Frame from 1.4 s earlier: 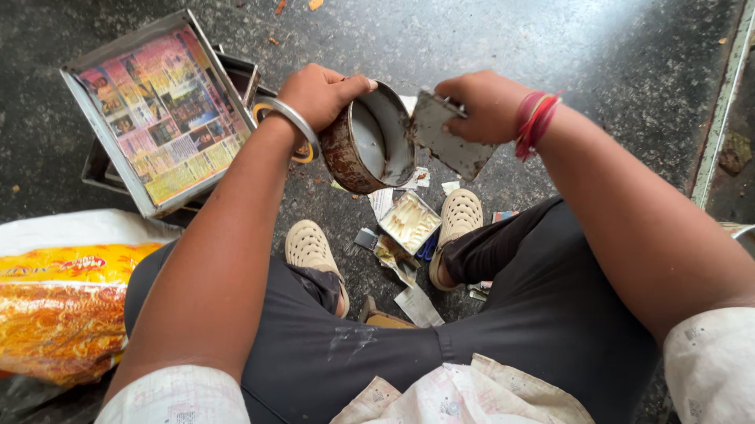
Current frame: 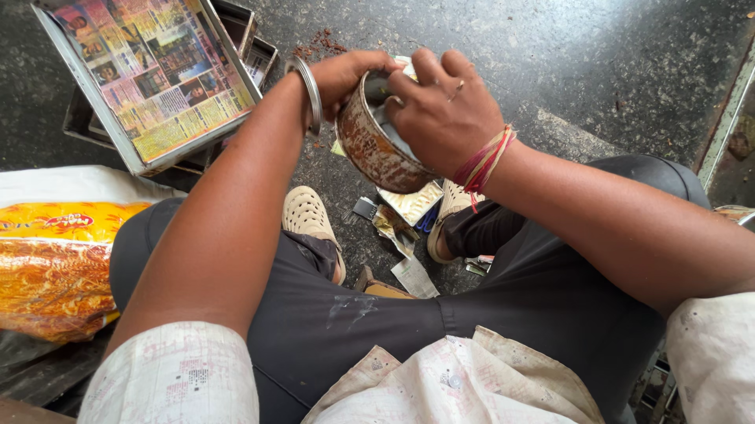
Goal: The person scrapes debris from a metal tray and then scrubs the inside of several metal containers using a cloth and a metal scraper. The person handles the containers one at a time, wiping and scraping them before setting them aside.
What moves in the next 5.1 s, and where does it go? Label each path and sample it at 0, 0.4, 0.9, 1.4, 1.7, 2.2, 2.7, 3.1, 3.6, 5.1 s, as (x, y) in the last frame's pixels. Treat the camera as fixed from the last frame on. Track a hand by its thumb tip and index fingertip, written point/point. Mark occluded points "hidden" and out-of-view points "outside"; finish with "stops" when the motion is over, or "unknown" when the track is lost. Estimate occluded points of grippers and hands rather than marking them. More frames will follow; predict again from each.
round rusty metal tin: (387, 132) (376, 140) (367, 127) (369, 141) (370, 135) (364, 135) (365, 124) (363, 96) (350, 48) (382, 32)
flat metal scraper: (377, 87) (431, 100) (410, 105) (382, 109) (389, 101) (382, 97) (417, 116) (413, 102) hidden (411, 49)
left hand: (398, 67)/(389, 98) (387, 76)/(385, 99) (373, 67)/(375, 92) (383, 82)/(388, 105) (380, 75)/(385, 97) (381, 76)/(385, 97) (371, 59)/(377, 75) (366, 40)/(358, 44) outside/(314, 5) (379, 3)/outside
right hand: (406, 115)/(405, 111) (438, 89)/(439, 77) (442, 101)/(422, 89) (427, 90)/(398, 90) (439, 82)/(410, 75) (434, 80)/(405, 75) (463, 100)/(437, 86) (457, 83)/(447, 70) unknown

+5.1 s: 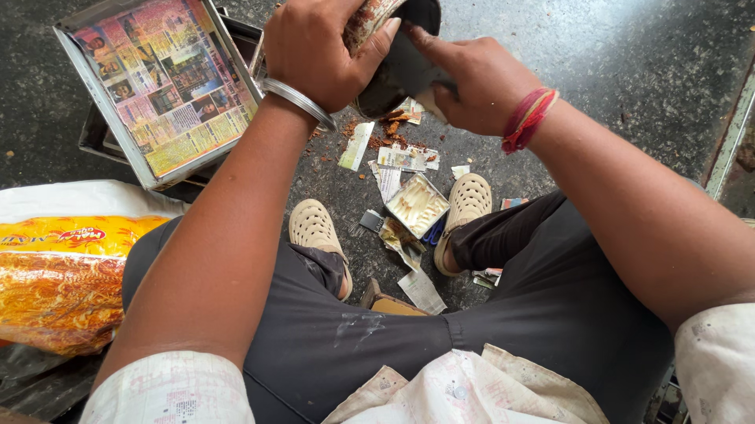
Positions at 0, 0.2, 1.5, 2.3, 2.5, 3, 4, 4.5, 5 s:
round rusty metal tin: (389, 53) (395, 51) outside (393, 64) (397, 65) outside outside (300, 26) (356, 69)
flat metal scraper: (418, 68) (411, 89) (377, 85) (390, 108) (388, 97) (445, 5) outside (479, 67) hidden
left hand: (387, 27)/(370, 5) (388, 33)/outside (337, 19)/outside outside (326, 6)/(364, 0) (366, 23)/outside outside outside (361, 63)/(309, 33)
right hand: (440, 90)/(409, 20) (423, 95)/(406, 36) (382, 86)/(372, 59) (381, 104)/(368, 72) (386, 101)/(371, 74) (454, 27)/(431, 12) outside (487, 73)/(493, 67) unknown

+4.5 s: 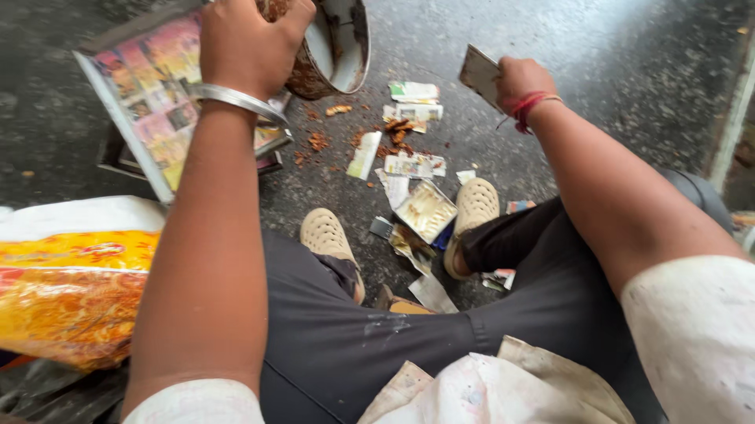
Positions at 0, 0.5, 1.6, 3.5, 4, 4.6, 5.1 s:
round rusty metal tin: (321, 45) (373, 82) (394, 107) hidden hidden (356, 72) (424, 79)
flat metal scraper: (484, 77) hidden (482, 134) stops
small greasy cloth: hidden hidden hidden hidden hidden (439, 101) (406, 132)
left hand: (309, 2)/(280, 19) (378, 77)/(328, 51) (395, 114)/(349, 87) unknown

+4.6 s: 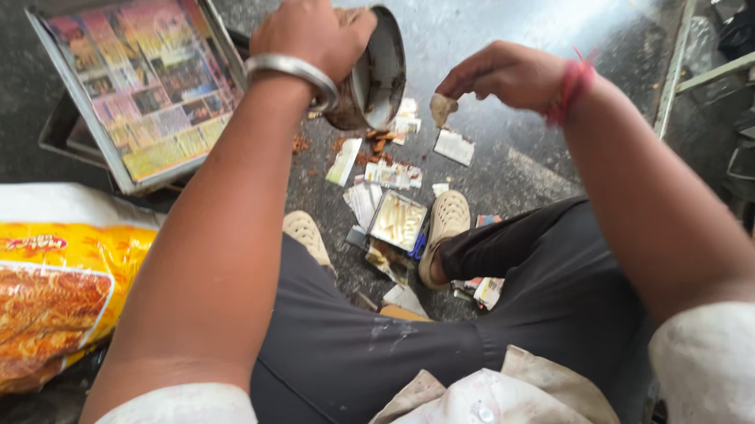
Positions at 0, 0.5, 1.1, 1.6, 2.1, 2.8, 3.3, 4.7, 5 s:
round rusty metal tin: (366, 71) (437, 84) (452, 86) (432, 78) (435, 93) (424, 81) (421, 83) (409, 82) (412, 91)
small greasy cloth: (442, 108) (412, 134) (443, 61) (421, 111) hidden hidden hidden hidden hidden
left hand: (368, 16)/(330, 14) (421, 44)/(400, 42) (437, 43)/(418, 33) (419, 47)/(399, 21) (423, 88)/(417, 37) (413, 76)/(383, 41) (417, 84)/(391, 50) (394, 68)/(367, 66) (417, 59)/(393, 58)
right hand: (471, 96)/(437, 92) (460, 137)/(422, 105) (456, 123)/(435, 70) (459, 131)/(420, 96) (410, 180)/(408, 159) (423, 160)/(418, 120) (415, 159)/(406, 114) (409, 142)/(403, 101) (396, 165)/(388, 118)

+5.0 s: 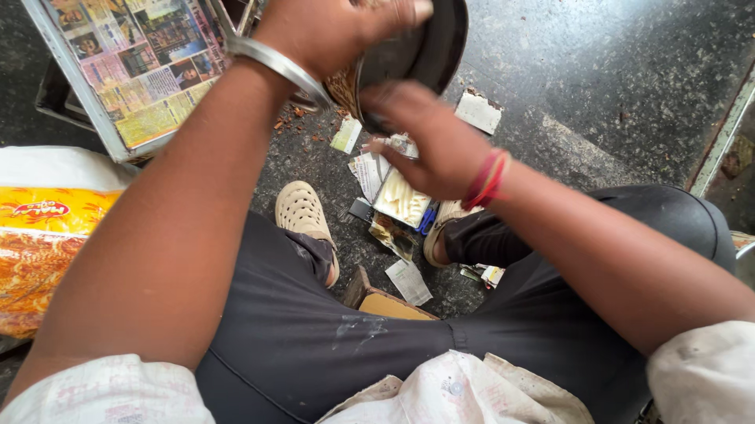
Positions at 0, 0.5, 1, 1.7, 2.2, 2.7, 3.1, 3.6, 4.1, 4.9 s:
round rusty metal tin: (403, 53) (437, 26) (407, 40) outside (420, 33) (411, 35) (383, 75) outside (313, 104) (358, 87)
left hand: (406, 14)/(383, 10) outside (390, 50)/outside (437, 5)/outside (401, 32)/outside (391, 40)/outside (383, 61)/(364, 12) (425, 4)/outside (323, 61)/(320, 32) (383, 43)/(359, 29)
right hand: (376, 146)/(365, 91) (395, 104)/(384, 77) (375, 144)/(363, 101) (409, 97)/(396, 70) (396, 131)/(383, 76) (388, 135)/(376, 95) (413, 147)/(400, 110) (406, 100)/(395, 77) (395, 176)/(407, 156) (408, 178)/(404, 161)

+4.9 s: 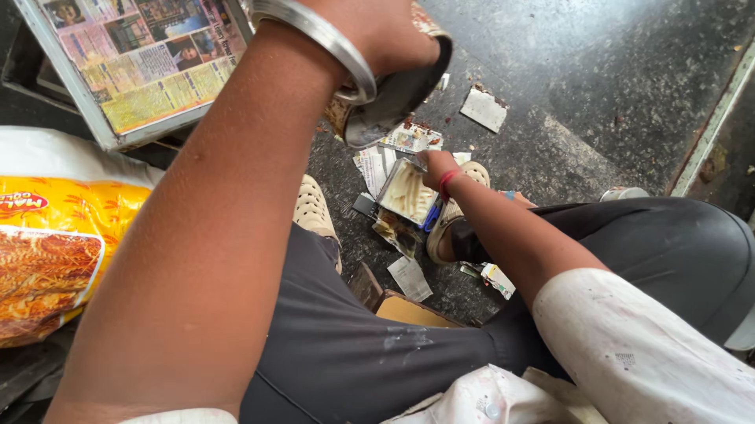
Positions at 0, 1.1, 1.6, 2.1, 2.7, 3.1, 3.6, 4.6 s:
round rusty metal tin: (389, 80) (388, 66) (467, 38) (482, 89) (489, 97) (450, 52) (451, 67) (472, 81)
left hand: (422, 35)/(394, 17) (417, 38)/outside outside (440, 82)/(427, 77) (454, 95)/(424, 70) (402, 56)/(374, 30) (409, 46)/(374, 34) (407, 68)/(383, 64)
right hand: (415, 173)/(410, 156) (501, 112)/(465, 75) (691, 0)/(675, 15) (629, 14)/(640, 8) (633, 9)/(649, 26) (537, 75)/(553, 89) (416, 123)/(414, 163) (400, 148)/(405, 137)

